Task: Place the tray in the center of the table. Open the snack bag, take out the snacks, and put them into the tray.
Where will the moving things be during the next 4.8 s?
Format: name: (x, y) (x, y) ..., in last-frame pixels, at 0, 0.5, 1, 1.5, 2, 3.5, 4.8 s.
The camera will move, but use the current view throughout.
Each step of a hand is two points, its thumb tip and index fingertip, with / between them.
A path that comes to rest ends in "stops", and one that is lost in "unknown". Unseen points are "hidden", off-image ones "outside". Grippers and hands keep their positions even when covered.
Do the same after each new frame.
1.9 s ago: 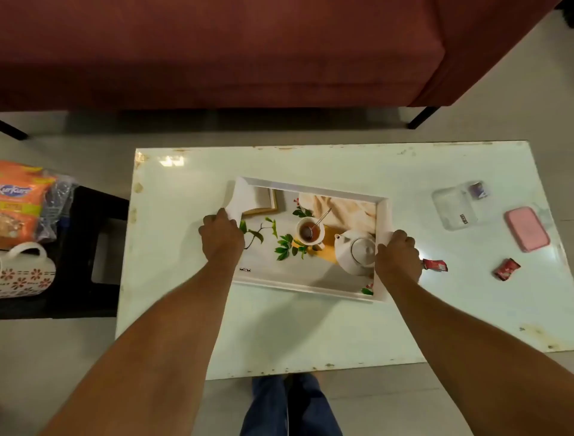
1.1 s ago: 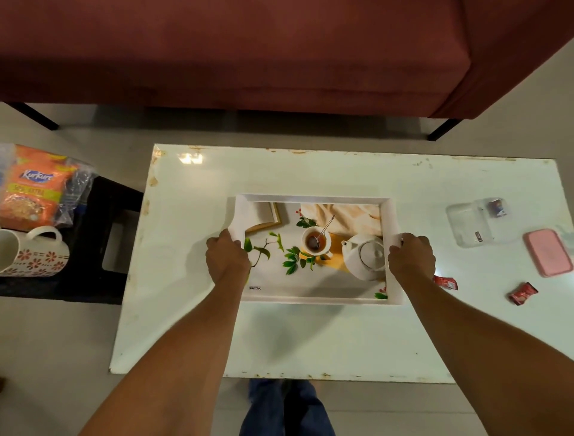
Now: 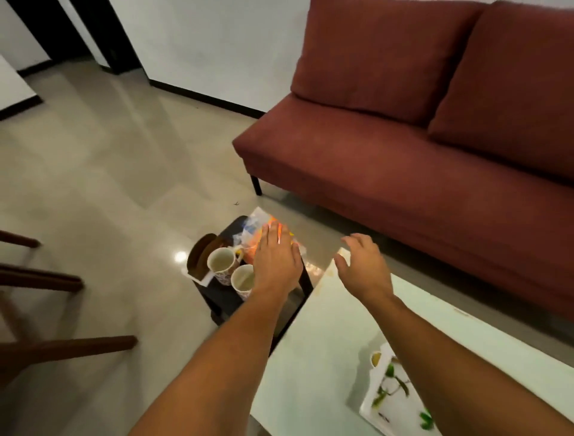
clear zip bag with blue seal: (265, 236) (273, 244) (274, 247) (325, 215) (534, 259) outside outside
left hand: (293, 242)/(281, 222) (268, 249)/(265, 228) (267, 251)/(263, 232) (321, 199)/(315, 205) outside unknown
right hand: (338, 256)/(345, 239) (276, 247)/(297, 244) (269, 245)/(289, 246) (292, 224)/(306, 210) outside unknown

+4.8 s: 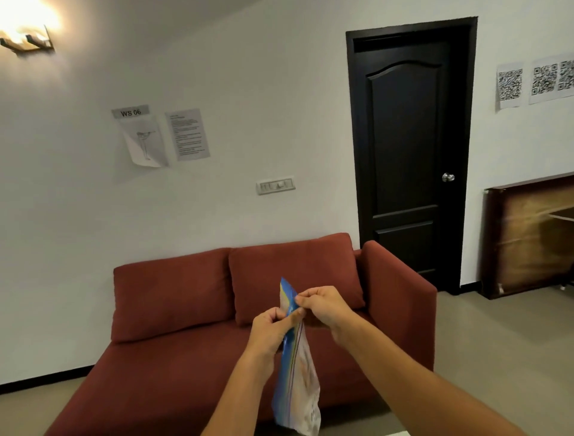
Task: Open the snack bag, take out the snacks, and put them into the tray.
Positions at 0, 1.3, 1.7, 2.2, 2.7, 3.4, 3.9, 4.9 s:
clear zip bag with blue seal: (296, 364) (290, 406) outside outside outside outside outside outside
orange Kurkure snack packet: hidden (291, 403) (312, 362) outside outside outside stops
left hand: (305, 311)/(285, 326) (264, 340)/(259, 347) (256, 387)/(255, 385) outside outside outside outside outside
right hand: (296, 301)/(293, 305) (275, 364)/(279, 361) (310, 342)/(323, 348) outside outside outside outside outside

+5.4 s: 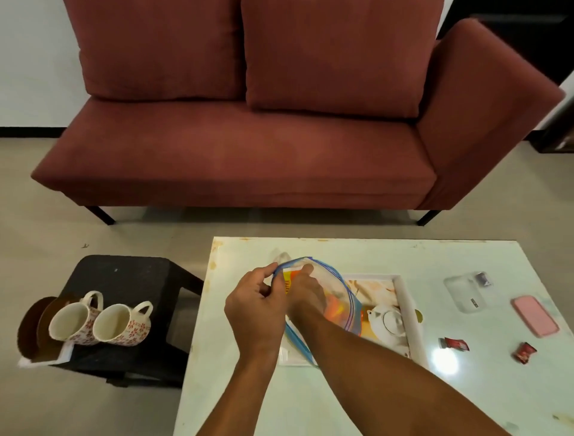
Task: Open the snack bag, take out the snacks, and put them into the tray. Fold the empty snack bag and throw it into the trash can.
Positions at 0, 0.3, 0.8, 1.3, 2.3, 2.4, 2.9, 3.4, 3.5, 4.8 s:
clear zip bag with blue seal: (318, 306) (280, 308) (319, 287) (270, 284) (282, 288) (289, 263) outside hidden hidden hidden
orange Kurkure snack packet: (290, 280) (279, 285) (289, 271) (339, 244) (323, 289) hidden hidden hidden hidden hidden
left hand: (284, 270)/(275, 263) (246, 266)/(240, 263) (266, 243)/(261, 245) (224, 244)/(221, 242) (294, 210)/(294, 213) (304, 165)/(307, 169) unknown
right hand: (279, 290)/(308, 267) (272, 280)/(270, 274) (286, 251)/(282, 249) (373, 228)/(366, 228) (348, 256)/(340, 185) (369, 233)/(336, 159) unknown

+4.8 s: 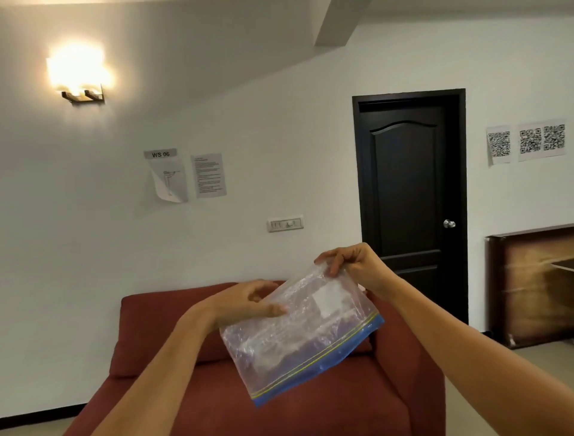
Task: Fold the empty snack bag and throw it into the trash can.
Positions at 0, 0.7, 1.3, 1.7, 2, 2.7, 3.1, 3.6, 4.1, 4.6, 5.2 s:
clear zip bag with blue seal: (300, 333) (299, 286) (297, 307) (306, 313) (303, 305) (292, 302) (287, 290) (297, 304) (305, 321) (312, 309) (407, 330)
left hand: (284, 311)/(283, 297) (317, 300)/(307, 292) (279, 296)/(280, 293) (262, 310)/(277, 301) (254, 304)/(277, 298) (279, 304)/(278, 296) (285, 299)/(276, 292) (288, 299)/(287, 290) (272, 323)/(277, 325) (306, 301)/(301, 297) (396, 321)/(389, 311)
right hand: (337, 277)/(331, 277) (301, 287)/(297, 285) (315, 291)/(305, 287) (322, 289)/(314, 279) (314, 298)/(306, 287) (306, 290)/(302, 281) (306, 286)/(294, 295) (306, 296)/(303, 293) (318, 305)/(311, 303) (332, 293)/(318, 291) (418, 321)/(422, 325)

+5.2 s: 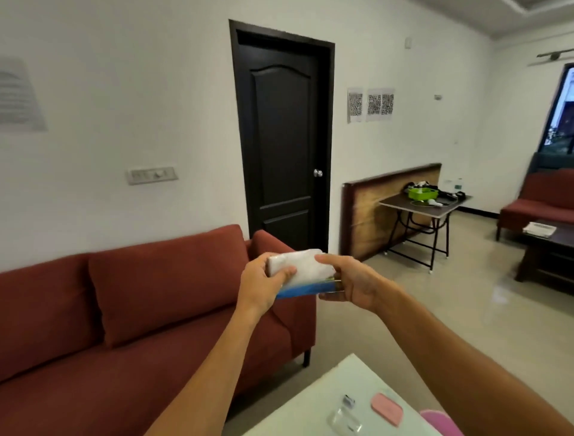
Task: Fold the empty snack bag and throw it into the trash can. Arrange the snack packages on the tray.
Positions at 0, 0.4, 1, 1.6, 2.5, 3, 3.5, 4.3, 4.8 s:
clear zip bag with blue seal: (303, 273) (373, 278) (450, 386) (445, 423) hidden hidden hidden hidden hidden
left hand: (293, 267)/(286, 258) (371, 282)/(365, 281) (442, 383)/(438, 387) (450, 419)/(430, 412) outside outside outside outside outside
right hand: (313, 263)/(314, 266) (385, 283)/(384, 281) (464, 392)/(465, 395) outside outside outside outside outside outside

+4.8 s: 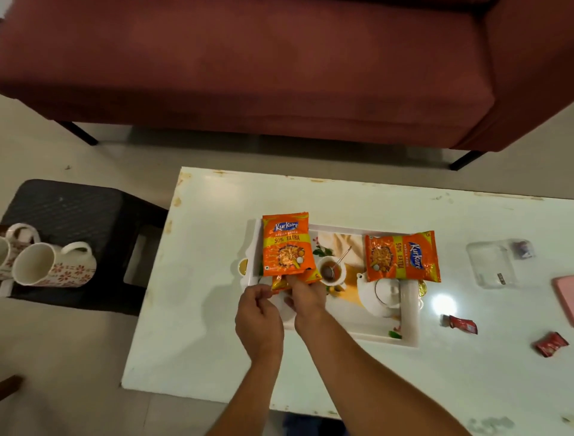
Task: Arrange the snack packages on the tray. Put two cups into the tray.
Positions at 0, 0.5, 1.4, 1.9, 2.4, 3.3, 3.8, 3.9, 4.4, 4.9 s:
orange Kurkure snack packet: (294, 279) (378, 314) (416, 313) (419, 312) (419, 312) (419, 312) hidden hidden hidden hidden
orange Kurkure snack packet: (287, 244) (287, 244) (287, 244) (301, 255) (364, 276) (428, 323) hidden hidden hidden hidden
left hand: (260, 300)/(269, 289) (342, 296)/(342, 282) (367, 292)/(362, 279) (289, 242)/(294, 223) (333, 272)/(333, 257) (287, 253)/(277, 228) outside outside outside (5, 274)/outside
right hand: (283, 272)/(290, 269) (386, 320)/(390, 308) (437, 300)/(461, 288) (290, 268)/(297, 274) (369, 269)/(369, 260) (343, 253)/(336, 239) outside outside outside (24, 292)/(32, 242)

